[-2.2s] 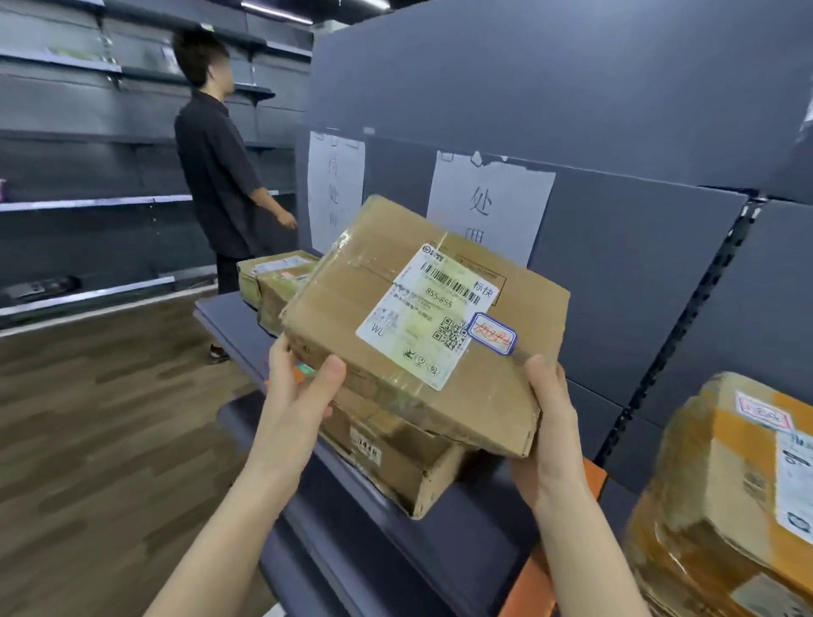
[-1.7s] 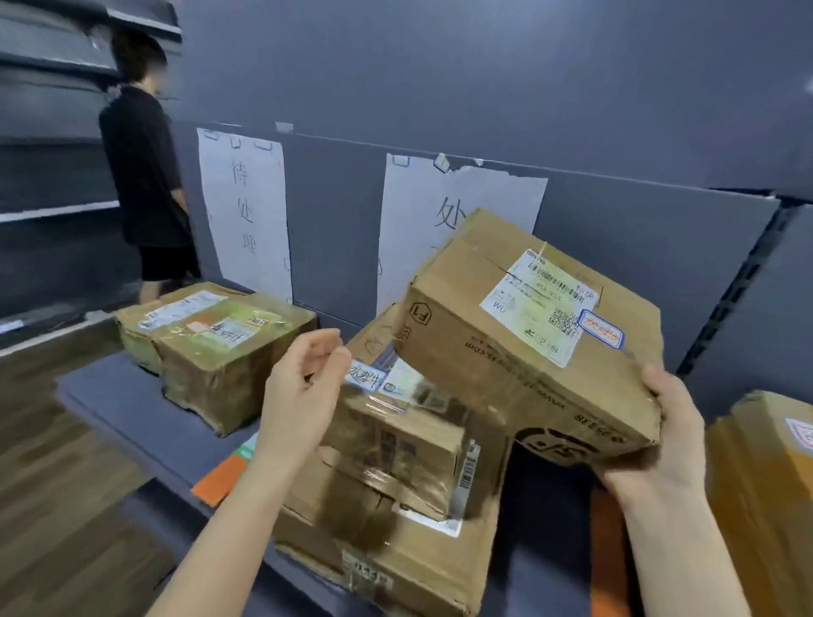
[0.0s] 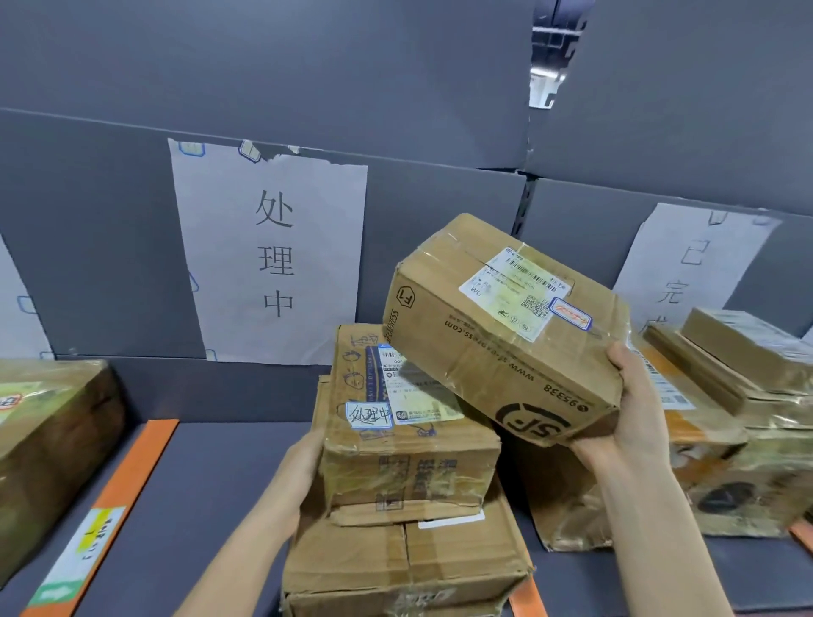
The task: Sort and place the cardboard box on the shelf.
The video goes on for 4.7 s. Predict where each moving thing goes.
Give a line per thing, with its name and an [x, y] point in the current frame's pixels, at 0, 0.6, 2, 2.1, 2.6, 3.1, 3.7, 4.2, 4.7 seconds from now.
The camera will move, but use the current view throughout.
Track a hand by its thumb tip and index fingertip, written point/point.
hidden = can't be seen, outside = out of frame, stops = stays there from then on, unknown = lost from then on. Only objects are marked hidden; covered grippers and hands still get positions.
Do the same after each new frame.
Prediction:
SF cardboard box with blue-bordered sticker: [506, 331] [240, 328] [233, 481] [235, 480] [198, 483] [223, 485] [189, 501] [35, 462] outside
cardboard box with blue scribbles and dark-striped label: [404, 426] [442, 439] [416, 419] [417, 419] [395, 405] [357, 396] [318, 418] [280, 409] [199, 440]
large flat cardboard box with orange tape: [404, 547] [368, 557] stops
left hand: [342, 418]/[363, 433] [243, 378]/[274, 351] [202, 453]/[219, 466] [211, 450]/[198, 453] [343, 396]/[345, 366] [174, 452]/[183, 461] [195, 470]/[194, 492] [11, 454]/[0, 422] outside
right hand: [602, 337]/[589, 330] [316, 405]/[386, 303] [456, 412]/[450, 424] [461, 412]/[453, 419] [451, 417]/[449, 416] [421, 400]/[406, 411] [379, 413]/[372, 430] [356, 403]/[346, 414] [284, 411]/[281, 434]

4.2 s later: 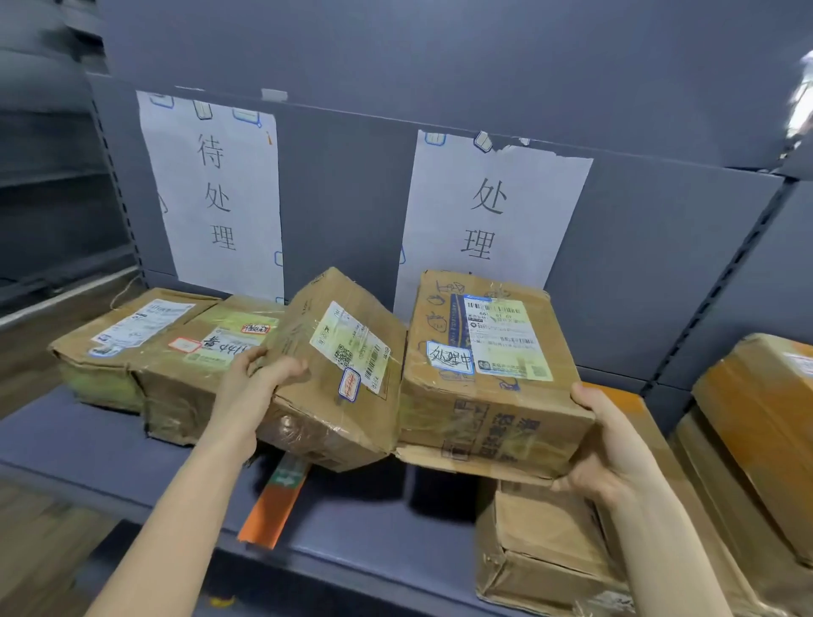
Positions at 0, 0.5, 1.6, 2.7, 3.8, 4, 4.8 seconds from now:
SF cardboard box with blue-bordered sticker: [333, 371] [265, 337] [297, 330] [596, 424] [596, 424] [576, 416] [413, 364]
cardboard box with blue scribbles and dark-striped label: [488, 377] [431, 386] [396, 444] [401, 418] [402, 415] [395, 467] [395, 467]
left hand: [307, 363]/[281, 341] [215, 332]/[208, 322] [246, 331]/[254, 321] [424, 385]/[403, 366] [473, 384]/[459, 360] [520, 385]/[535, 369] [360, 358]/[355, 329]
right hand: [555, 388]/[541, 396] [491, 379]/[488, 399] [433, 363]/[430, 352] [692, 453]/[682, 463] [647, 406]/[621, 417] [620, 412]/[616, 409] [446, 380]/[458, 345]

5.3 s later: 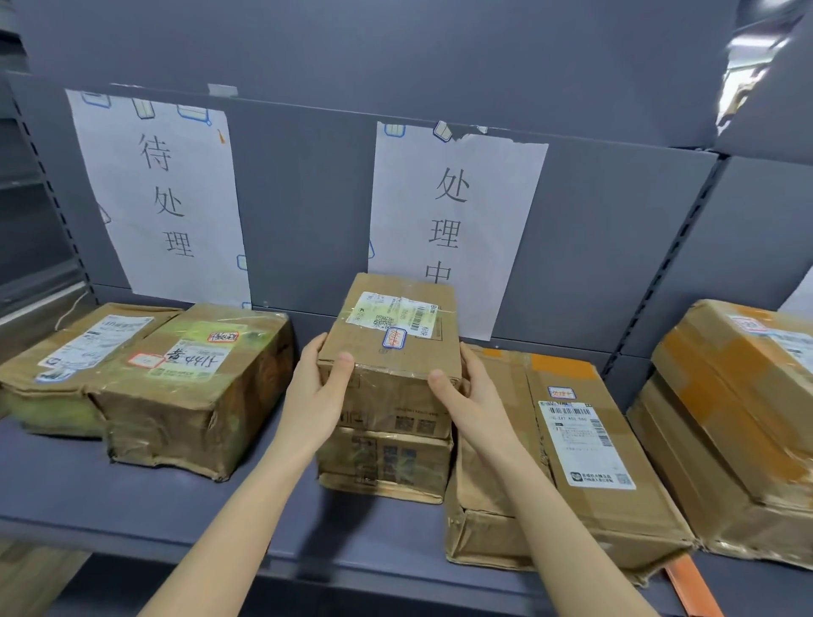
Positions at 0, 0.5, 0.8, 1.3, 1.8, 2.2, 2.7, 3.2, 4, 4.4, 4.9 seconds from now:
left hand: [346, 347]/[334, 323] [477, 362]/[460, 343] [678, 484]/[642, 466] outside outside outside unknown
right hand: [424, 369]/[441, 335] [530, 393]/[538, 365] [744, 515]/[733, 493] outside outside unknown

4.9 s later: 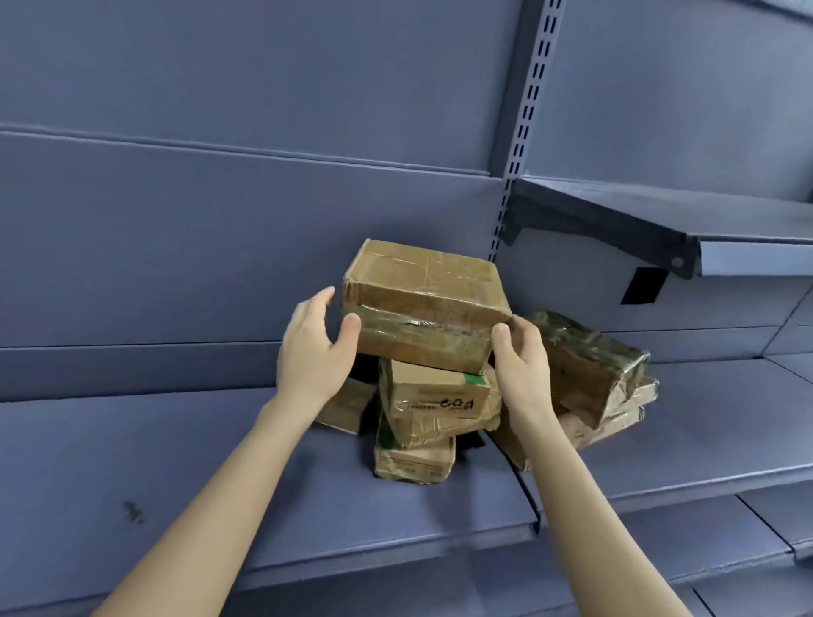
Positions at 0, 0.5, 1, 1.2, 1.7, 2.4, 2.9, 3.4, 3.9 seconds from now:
taped cardboard box with red-bordered sticker: [426, 305] [407, 305] [319, 267] [303, 266] [262, 294] [268, 318] [259, 341] [203, 415] outside
left hand: [350, 309]/[327, 278] [361, 329]/[325, 294] [223, 327]/[202, 309] [184, 308]/[191, 292] [156, 266]/[229, 282] [185, 327]/[212, 324] [171, 376]/[201, 346] [92, 480]/[131, 422] outside
right hand: [499, 320]/[505, 309] [485, 306]/[479, 313] [377, 301]/[401, 298] [354, 307]/[372, 275] [299, 368]/[290, 285] [342, 299]/[315, 316] [333, 334]/[288, 341] [258, 429]/[243, 406] [18, 595]/[46, 534]

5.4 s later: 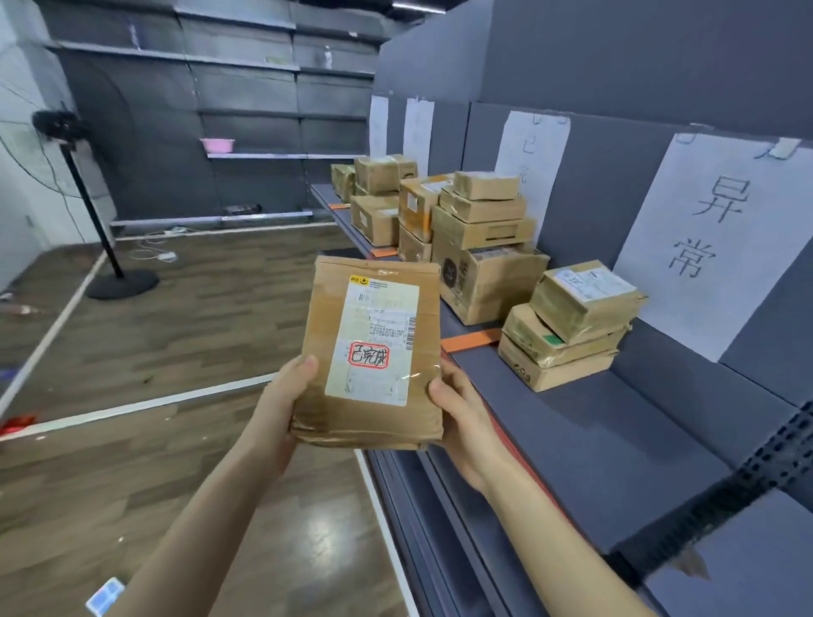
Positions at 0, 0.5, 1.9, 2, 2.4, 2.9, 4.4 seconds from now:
taped cardboard box with red-bordered sticker: [371, 352] [364, 287] [392, 137] [401, 132] [432, 153] stops
left hand: [328, 359]/[346, 357] [338, 283]/[352, 296] [371, 139]/[378, 138] [381, 129]/[387, 130] [423, 132]/[424, 140] [427, 161]/[434, 153] [447, 219]/[467, 202]
right hand: [417, 387]/[416, 358] [390, 298]/[397, 292] [411, 159]/[419, 151] [420, 154]/[427, 146] [454, 169]/[465, 173] [455, 180]/[468, 179] [459, 228]/[476, 214]

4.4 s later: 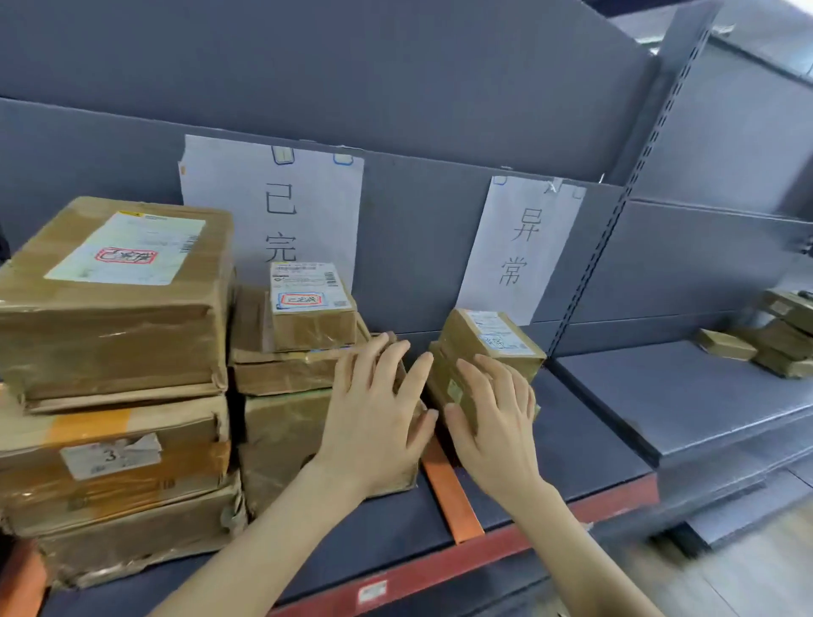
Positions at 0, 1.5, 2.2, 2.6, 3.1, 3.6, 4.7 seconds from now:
left hand: [427, 406]/[420, 355] outside outside outside outside outside outside/[809, 298]
right hand: [453, 399]/[459, 361] outside outside outside outside outside outside

